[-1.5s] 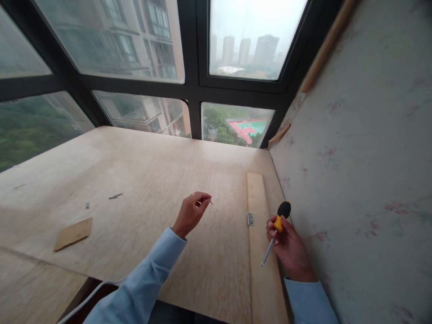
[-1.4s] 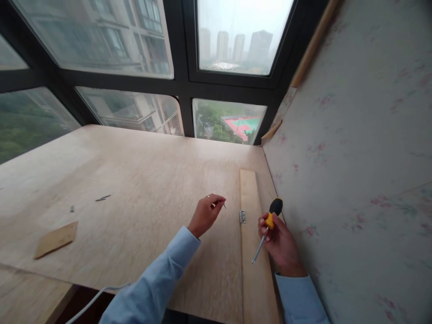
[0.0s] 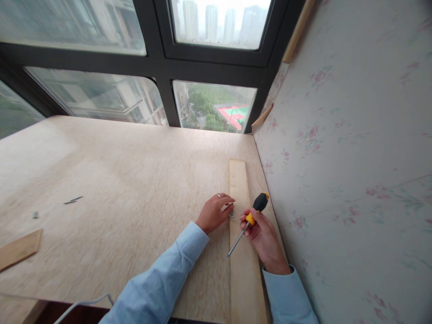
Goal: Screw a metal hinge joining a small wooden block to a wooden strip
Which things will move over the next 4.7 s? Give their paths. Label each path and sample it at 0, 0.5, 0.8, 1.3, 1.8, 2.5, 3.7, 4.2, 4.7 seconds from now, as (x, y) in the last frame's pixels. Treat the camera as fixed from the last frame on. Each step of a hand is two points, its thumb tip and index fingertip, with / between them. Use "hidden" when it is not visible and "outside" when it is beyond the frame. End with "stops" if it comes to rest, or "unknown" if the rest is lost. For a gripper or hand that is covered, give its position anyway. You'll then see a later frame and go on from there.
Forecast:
yellow and black screwdriver: (250, 220) (257, 220) (257, 220) (260, 221) (260, 222) (255, 220) (243, 196) stops
long wooden strip: (243, 234) (243, 234) (243, 234) (246, 238) (245, 237) (233, 239) (229, 239) stops
small metal hinge: (232, 212) (232, 212) (232, 212) (234, 208) (233, 206) (224, 212) (219, 213) stops
small metal screw: (233, 205) (234, 204) (234, 204) (234, 204) (234, 204) (234, 204) (234, 204) (218, 211) (219, 211)
left hand: (232, 205)/(235, 203) (233, 236)/(227, 225) (233, 231)/(227, 227) (234, 221)/(234, 224) (240, 209)/(236, 214) (230, 218)/(225, 220) (223, 219)/(221, 219) stops
right hand: (252, 210)/(246, 213) (252, 210)/(248, 213) (251, 210)/(248, 213) (256, 210)/(255, 213) (257, 210)/(256, 214) (253, 213)/(251, 214) (239, 202)/(237, 192) (236, 202)/(235, 193) (234, 203)/(237, 193)

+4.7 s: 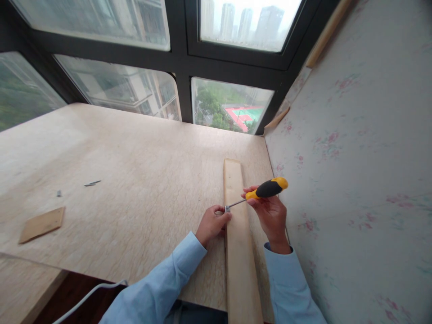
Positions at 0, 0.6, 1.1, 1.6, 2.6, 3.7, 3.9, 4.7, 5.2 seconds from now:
right hand: (248, 199)/(251, 190) (252, 197)/(253, 187) (251, 199)/(249, 184) (249, 202)/(252, 180) (250, 200)/(257, 182) (240, 202)/(254, 181) (250, 204)/(256, 178) (242, 201)/(255, 179) (242, 202)/(253, 179)

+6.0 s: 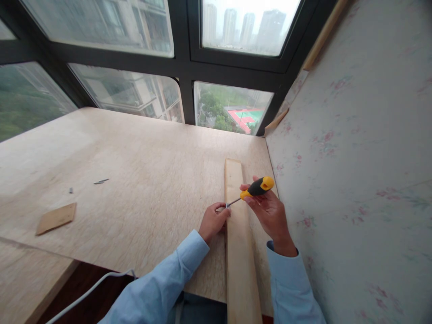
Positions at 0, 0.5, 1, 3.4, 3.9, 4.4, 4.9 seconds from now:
yellow and black screwdriver: (248, 193) (271, 191) (262, 205) stops
small metal screw: (104, 180) (104, 180) (104, 180) (90, 180) (127, 179) (218, 194) (249, 204)
right hand: (247, 198)/(252, 179) (267, 187)/(270, 184) (256, 200)/(259, 203) (102, 181)/(111, 184) (138, 177)/(141, 182) (220, 189)/(220, 195) (248, 202)/(249, 206)

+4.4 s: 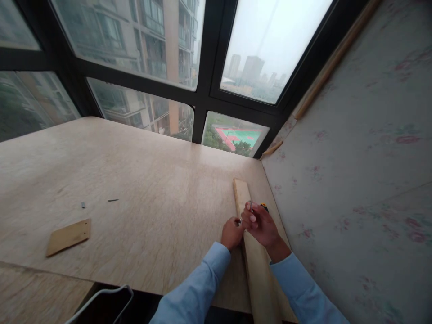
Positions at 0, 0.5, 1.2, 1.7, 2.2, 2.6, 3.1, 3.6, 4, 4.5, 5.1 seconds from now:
yellow and black screwdriver: (265, 209) (265, 209) (265, 209) (265, 209) (265, 209) (265, 209) (265, 209) (265, 209) (265, 209) (269, 221) (279, 215)
small metal screw: (251, 209) (268, 218) (256, 225) (249, 226) (247, 225) stops
right hand: (251, 205)/(248, 209) (267, 216)/(265, 220) (255, 227)/(253, 227) (250, 227)/(246, 228) (248, 227)/(245, 227) (248, 229)/(245, 231) (247, 228)/(244, 230) (249, 229)/(245, 228) (257, 224)/(255, 224) (267, 221)/(269, 227) (284, 217)/(279, 208)

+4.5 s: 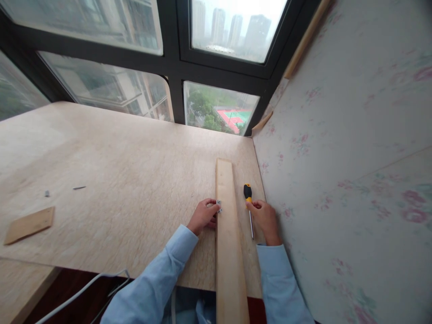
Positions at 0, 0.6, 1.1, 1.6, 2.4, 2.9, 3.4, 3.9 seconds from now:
yellow and black screwdriver: (249, 202) (252, 196) (251, 191) (243, 192) (238, 194) (238, 196) stops
right hand: (246, 202)/(249, 208) (255, 198)/(251, 188) (249, 197)/(251, 188) (242, 199)/(243, 192) (237, 203)/(241, 195) (243, 205)/(244, 186) (243, 207)/(245, 185) (243, 205)/(247, 174)

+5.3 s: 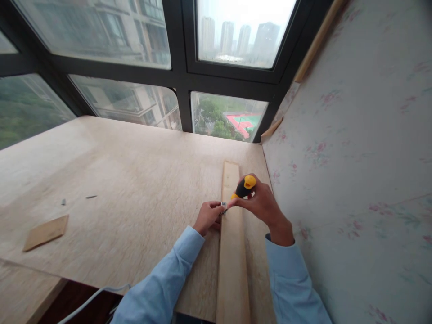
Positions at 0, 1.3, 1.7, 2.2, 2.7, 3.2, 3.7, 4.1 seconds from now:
yellow and black screwdriver: (238, 194) (239, 200) (239, 202) (239, 202) (239, 203) (239, 203) (238, 202) (236, 200)
right hand: (228, 202)/(237, 185) (240, 206)/(238, 174) (244, 209)/(248, 168) (242, 208)/(242, 173) (242, 211)/(239, 176) (242, 209)/(237, 178) (240, 210)/(234, 181) (231, 214)/(230, 184)

